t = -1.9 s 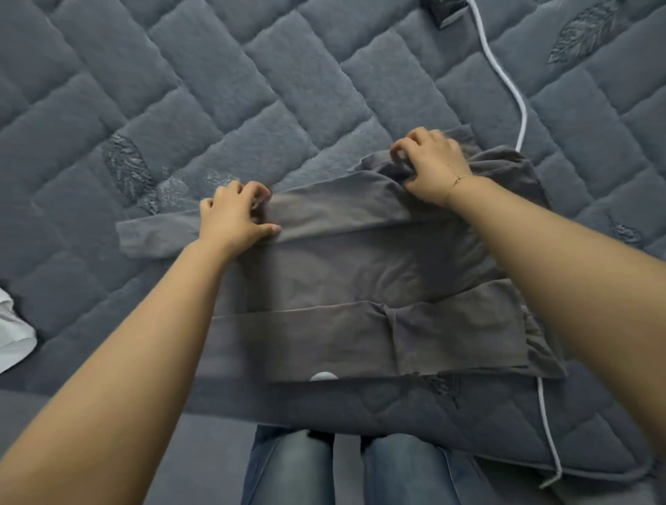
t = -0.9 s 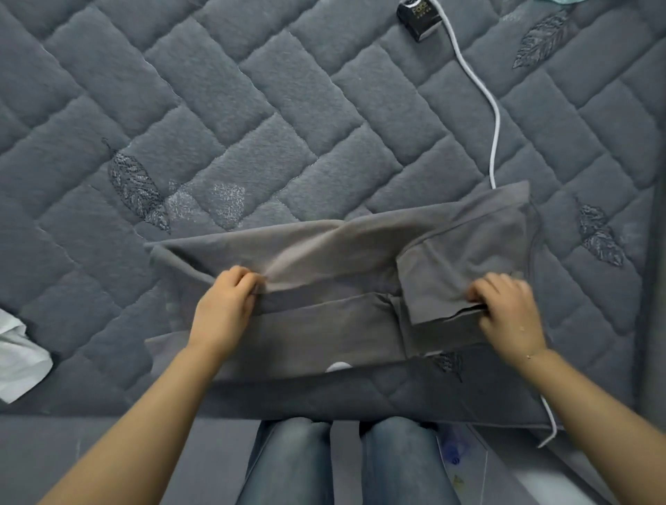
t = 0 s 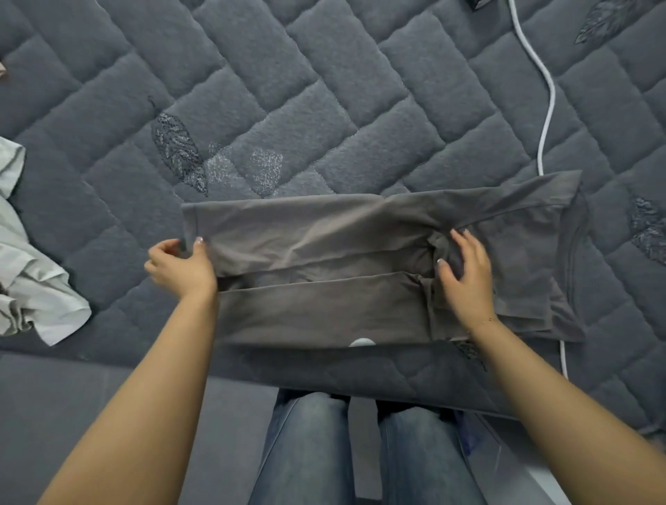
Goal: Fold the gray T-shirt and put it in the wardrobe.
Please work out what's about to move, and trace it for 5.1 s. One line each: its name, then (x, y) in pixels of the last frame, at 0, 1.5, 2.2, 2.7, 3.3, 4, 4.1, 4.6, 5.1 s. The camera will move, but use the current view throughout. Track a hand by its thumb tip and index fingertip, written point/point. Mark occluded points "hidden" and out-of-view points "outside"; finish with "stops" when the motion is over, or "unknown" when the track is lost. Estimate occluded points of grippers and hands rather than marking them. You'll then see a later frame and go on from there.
gray T-shirt: (369, 271) (387, 275) (401, 270) (385, 273) (409, 274) (387, 271) (384, 268) (396, 269) (412, 276)
left hand: (197, 240)/(181, 244) (311, 277)/(309, 287) (424, 248)/(413, 216) (463, 341)/(465, 317) (459, 258)/(467, 268) (412, 266)/(398, 274) (408, 267)/(401, 274) (393, 274)/(398, 282) (461, 277)/(460, 279)
right hand: (440, 261)/(453, 233) (558, 270)/(572, 262) (532, 230)/(551, 199) (526, 334)/(520, 300) (553, 251)/(554, 257) (549, 266)/(558, 269) (542, 261)/(547, 265) (553, 260)/(561, 268) (558, 262)/(569, 241)

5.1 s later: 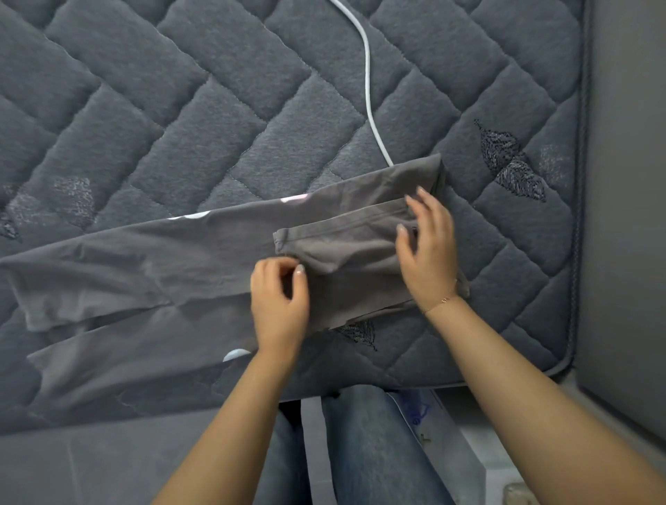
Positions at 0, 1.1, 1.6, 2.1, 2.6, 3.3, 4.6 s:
gray T-shirt: (237, 281) (320, 270) (291, 295) (102, 334) (112, 312) (101, 332) (100, 329)
left hand: (296, 268)/(299, 270) (426, 189)/(413, 162) (399, 174)/(410, 164) outside/(3, 249) outside (64, 399)/(78, 408) (68, 391)/(76, 395)
right hand: (403, 226)/(409, 200) (452, 294)/(466, 290) (428, 317)/(445, 319) (87, 438)/(78, 438) (40, 413)/(39, 393) (21, 274)/(25, 257) (10, 268)/(15, 264)

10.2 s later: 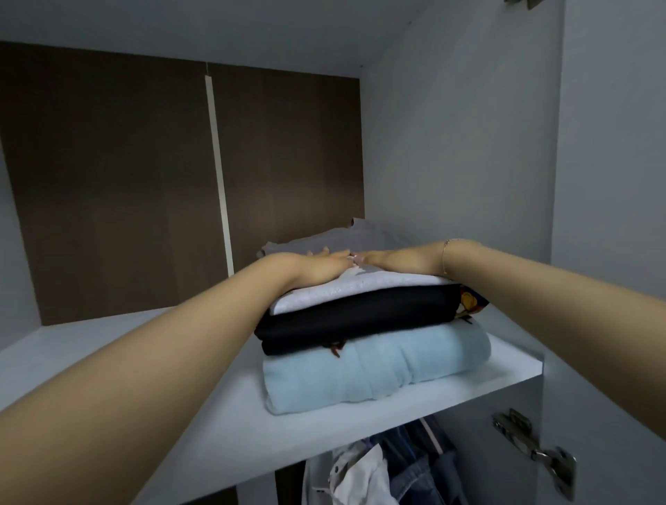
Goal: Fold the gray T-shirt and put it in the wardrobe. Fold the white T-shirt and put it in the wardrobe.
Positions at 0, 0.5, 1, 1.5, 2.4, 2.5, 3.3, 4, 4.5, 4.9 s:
left hand: (354, 257)/(349, 251) (340, 366)/(337, 293) unknown
right hand: (360, 257)/(360, 261) (486, 355)/(485, 286) unknown

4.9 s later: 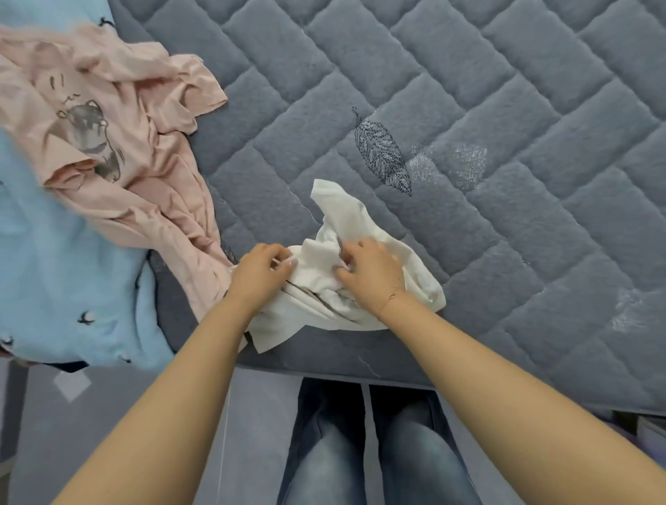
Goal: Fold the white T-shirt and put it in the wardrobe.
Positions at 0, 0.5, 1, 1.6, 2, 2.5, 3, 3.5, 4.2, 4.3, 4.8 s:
white T-shirt: (328, 281) (389, 274) (382, 273) (496, 262) (628, 300) (608, 293) outside outside outside outside (665, 233)
left hand: (293, 260)/(291, 264) (340, 234)/(334, 229) (365, 263)/(355, 268) (528, 199)/(509, 204) outside outside/(642, 181) outside outside (484, 201)/(480, 183) (480, 192)/(470, 191) (436, 115)/(418, 121)
right hand: (333, 263)/(346, 263) (507, 319)/(504, 320) (453, 236)/(463, 216) outside/(642, 248) outside outside outside outside (501, 281)/(514, 252) (491, 277)/(502, 251) (467, 358)/(460, 352)

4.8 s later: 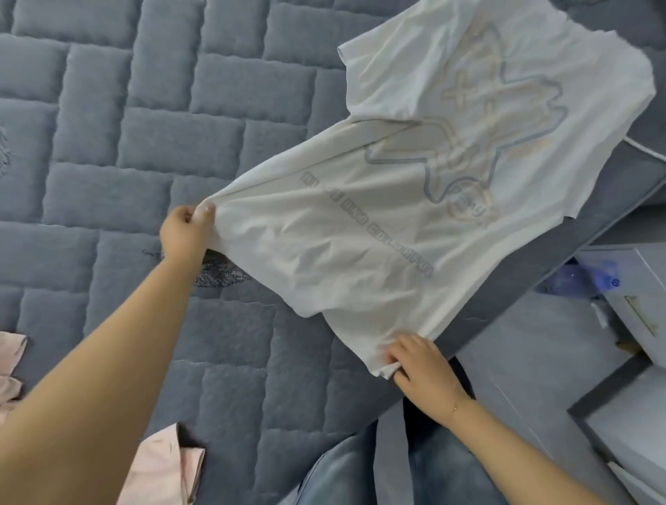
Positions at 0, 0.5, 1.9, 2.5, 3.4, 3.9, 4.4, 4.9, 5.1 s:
white T-shirt: (442, 156) (414, 167) (430, 174) (460, 178) (487, 168) (399, 156) (405, 157) (401, 167) (399, 163)
left hand: (210, 206)/(205, 217) (185, 205)/(181, 203) (451, 290)/(442, 290) (437, 316)/(422, 314) (426, 320)/(392, 347) (361, 253)/(322, 280) (336, 327)/(328, 343) (315, 350)/(303, 356) (332, 328)/(311, 340)
right hand: (396, 365)/(388, 364) (368, 387)/(380, 395) (567, 185)/(577, 195) outside outside/(638, 128) (573, 24)/(552, 34) (469, 227)/(470, 233) (438, 236)/(439, 236) (443, 217)/(440, 225)

